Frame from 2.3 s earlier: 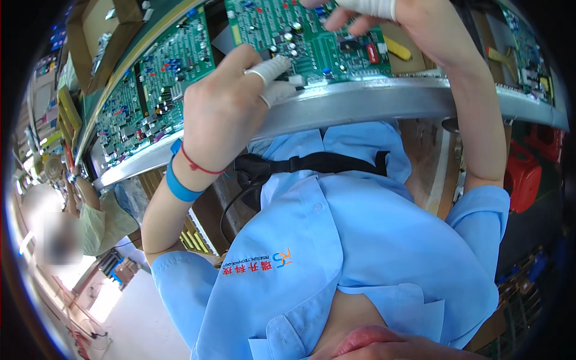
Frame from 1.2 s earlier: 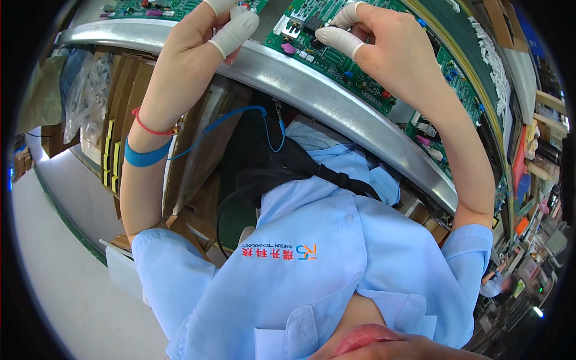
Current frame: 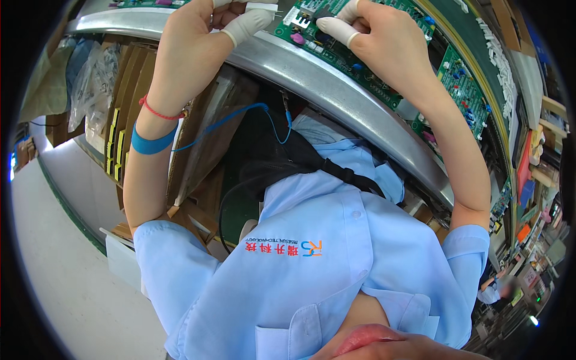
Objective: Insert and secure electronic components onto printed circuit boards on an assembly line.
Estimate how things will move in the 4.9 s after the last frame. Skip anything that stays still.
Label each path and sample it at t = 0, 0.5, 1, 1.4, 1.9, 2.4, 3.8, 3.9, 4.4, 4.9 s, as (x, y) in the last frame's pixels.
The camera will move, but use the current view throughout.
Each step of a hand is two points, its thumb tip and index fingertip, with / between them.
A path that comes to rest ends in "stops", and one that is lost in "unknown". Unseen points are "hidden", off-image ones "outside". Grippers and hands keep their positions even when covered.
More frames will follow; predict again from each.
black cylindrical capacitor: (326, 20) (327, 29) (328, 29) (363, 34) (372, 60) (374, 68) hidden hidden hidden (374, 55)
small white rectangular component: (262, 8) (259, 13) (257, 16) (271, 37) (318, 62) (312, 38) (356, 73) (360, 76) (360, 74) (376, 79)
left hand: (254, 21)/(259, 0) (260, 22)/(262, 6) (253, 20)/(259, 6) (278, 45)/(279, 29) (320, 69)/(320, 57) (313, 45)/(317, 33) (390, 75)/(399, 71) (397, 79)/(406, 76) (373, 78)/(380, 68) (170, 77)/(173, 58)
right hand: (322, 25)/(346, 31) (314, 34)/(338, 27) (318, 31)/(336, 23) (375, 28)/(369, 29) (384, 66)/(385, 55) (378, 74)/(386, 67) (468, 108)/(471, 100) (467, 108)/(470, 99) (464, 103)/(466, 93) (477, 119)/(477, 100)

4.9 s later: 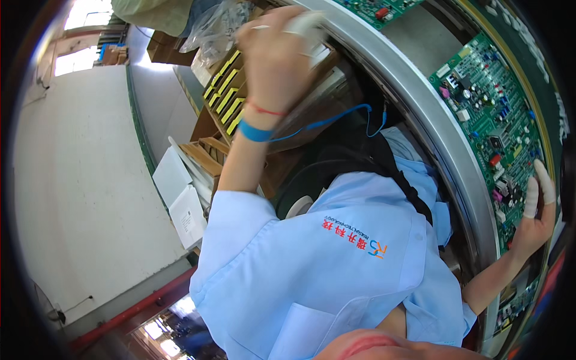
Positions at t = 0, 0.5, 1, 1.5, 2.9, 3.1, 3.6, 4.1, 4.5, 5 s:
yellow and black transformer: hidden hidden hidden (228, 10) (494, 128) (492, 130) (493, 143) (515, 173) (523, 218) (514, 216)
metal heatsink with transistor: hidden hidden (429, 317) (434, 321) (519, 215) (518, 215) (518, 217) (514, 222) hidden hidden
left hand: (309, 38)/(318, 25) (231, 73)/(224, 59) (218, 58)/(218, 51) outside (488, 163)/(505, 110) (486, 164)/(502, 112) (484, 177)/(507, 128) (501, 199)/(526, 155) (510, 219)/(546, 221) (503, 207)/(537, 226)
right hand: (533, 181)/(537, 164) (532, 262)/(541, 254) (428, 317)/(432, 318) (434, 320)/(439, 320) (501, 220)/(516, 211) (502, 219)/(514, 211) (505, 223)/(509, 220) (502, 226)/(504, 229) (509, 302)/(521, 305) (460, 324)/(467, 328)

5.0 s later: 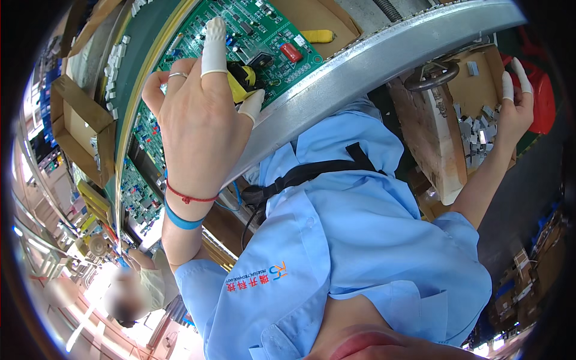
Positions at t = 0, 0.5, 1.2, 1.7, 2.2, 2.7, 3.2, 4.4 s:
metal heatsink with transistor: (472, 68) (472, 68) (472, 70) hidden hidden hidden (195, 129) (167, 185)
left hand: (246, 93)/(225, 22) (240, 91)/(229, 19) (241, 94)/(199, 33) (169, 176)/(124, 169) (215, 272)/(210, 274) (207, 248)/(204, 248) (212, 250)/(206, 248) (179, 251)/(178, 239)
right hand: (505, 74)/(513, 61) (497, 71)/(505, 58) (474, 72)/(483, 65) (473, 60)/(473, 53) (465, 42)/(468, 38) (514, 60)/(517, 57) (207, 131)/(172, 112) (172, 180)/(154, 179)

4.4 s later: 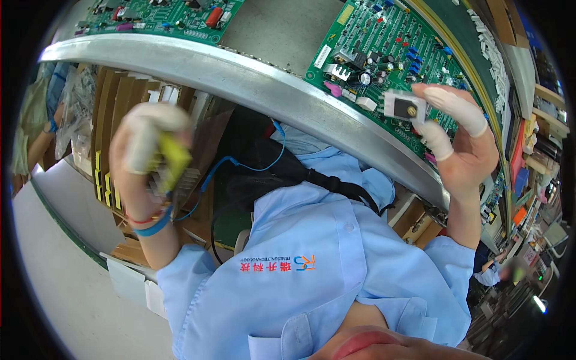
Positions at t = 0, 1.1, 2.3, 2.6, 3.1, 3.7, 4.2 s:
yellow and black transformer: (168, 166) hidden (272, 117) (278, 118) (279, 123) (335, 101) (455, 120)
metal heatsink with transistor: (404, 108) (384, 169) (379, 91) (380, 91) (382, 90) (372, 92) (372, 92)
left hand: (152, 134)/(175, 112) (324, 174)/(361, 162) (270, 133)/(273, 79) (280, 137)/(280, 78) (285, 140)/(288, 85) (300, 144)/(301, 51) (380, 104)/(461, 68)
right hand: (417, 124)/(425, 94) (398, 185)/(404, 154) (391, 109)/(393, 89) (394, 109)/(391, 89) (396, 107)/(385, 82) (419, 107)/(422, 73) (498, 129)/(510, 117)

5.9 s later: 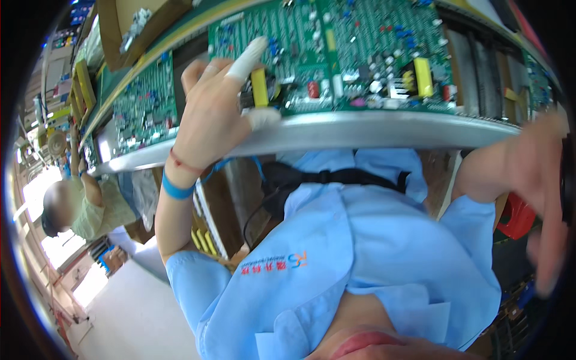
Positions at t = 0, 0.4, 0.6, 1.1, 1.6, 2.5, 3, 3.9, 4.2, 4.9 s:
green circuit board: (387, 56) (387, 56) (387, 56) (448, 56) (513, 77) (534, 85) stops
green circuit board: (270, 61) (270, 61) (270, 61) (335, 45) (437, 51) (487, 59) (487, 59) hidden hidden hidden
green circuit board: (151, 99) (151, 99) (151, 99) (151, 99) (151, 99) (151, 99) (164, 102) (325, 54) stops
green circuit board: (124, 117) (124, 117) (124, 117) (124, 117) (124, 117) (124, 117) (136, 120) (212, 78) (203, 80) (203, 80)
yellow and black transformer: (261, 88) (545, 116) stops
left hand: (266, 109)/(258, 46) (210, 80)/(181, 60) (230, 71)/(203, 56) (267, 70)/(244, 38) (394, 69)/(373, 18) (139, 85)/(123, 79) (127, 99)/(119, 107) (230, 66)/(203, 46) (222, 54)/(202, 34) outside
right hand: (439, 311)/(403, 318) (496, 345)/(480, 359) (501, 341)/(482, 356) (340, 176)/(331, 159) (391, 143)/(385, 116) (499, 132)/(487, 103) (524, 139)/(520, 112) outside outside outside

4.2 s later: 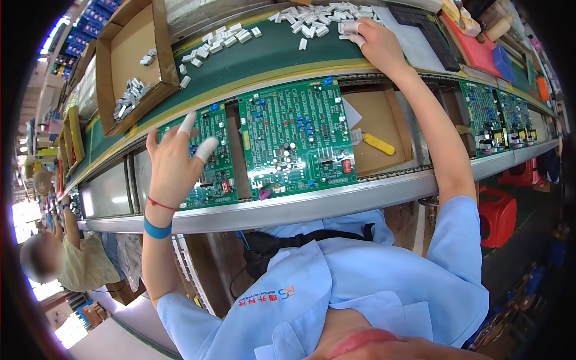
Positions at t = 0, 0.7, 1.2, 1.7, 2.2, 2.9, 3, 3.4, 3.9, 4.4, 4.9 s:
small white plastic connector: hidden hidden (236, 164) (248, 176) (248, 175) (251, 177) stops
long white plastic connector: (347, 28) (349, 22) (340, 31) (329, 41) (316, 54) (266, 93) (268, 94) (268, 90) (268, 90) (268, 90) hidden
small white plastic connector: hidden hidden hidden hidden hidden hidden hidden hidden hidden (240, 32) (127, 172)
long white plastic connector: hidden hidden hidden hidden hidden hidden hidden hidden (339, 41) (328, 32) (174, 117)
left hand: (212, 138)/(195, 115) (299, 44)/(282, 41) (237, 164)/(238, 156) (247, 177)/(240, 187) (247, 176)/(241, 185) (249, 174)/(242, 180) (242, 169)/(235, 174) (235, 75)/(225, 77) (300, 24)/(298, 25) (239, 30)/(232, 25) (126, 177)/(126, 166)
right hand: (353, 34)/(346, 28) (356, 30)/(349, 23) (356, 34)/(358, 36) (351, 35)/(353, 26) (314, 56)/(312, 49) (264, 83)/(247, 78) (265, 85)/(251, 81) (276, 73)/(265, 64) (354, 40)/(344, 35) (327, 36)/(327, 31) (176, 113)/(179, 108)

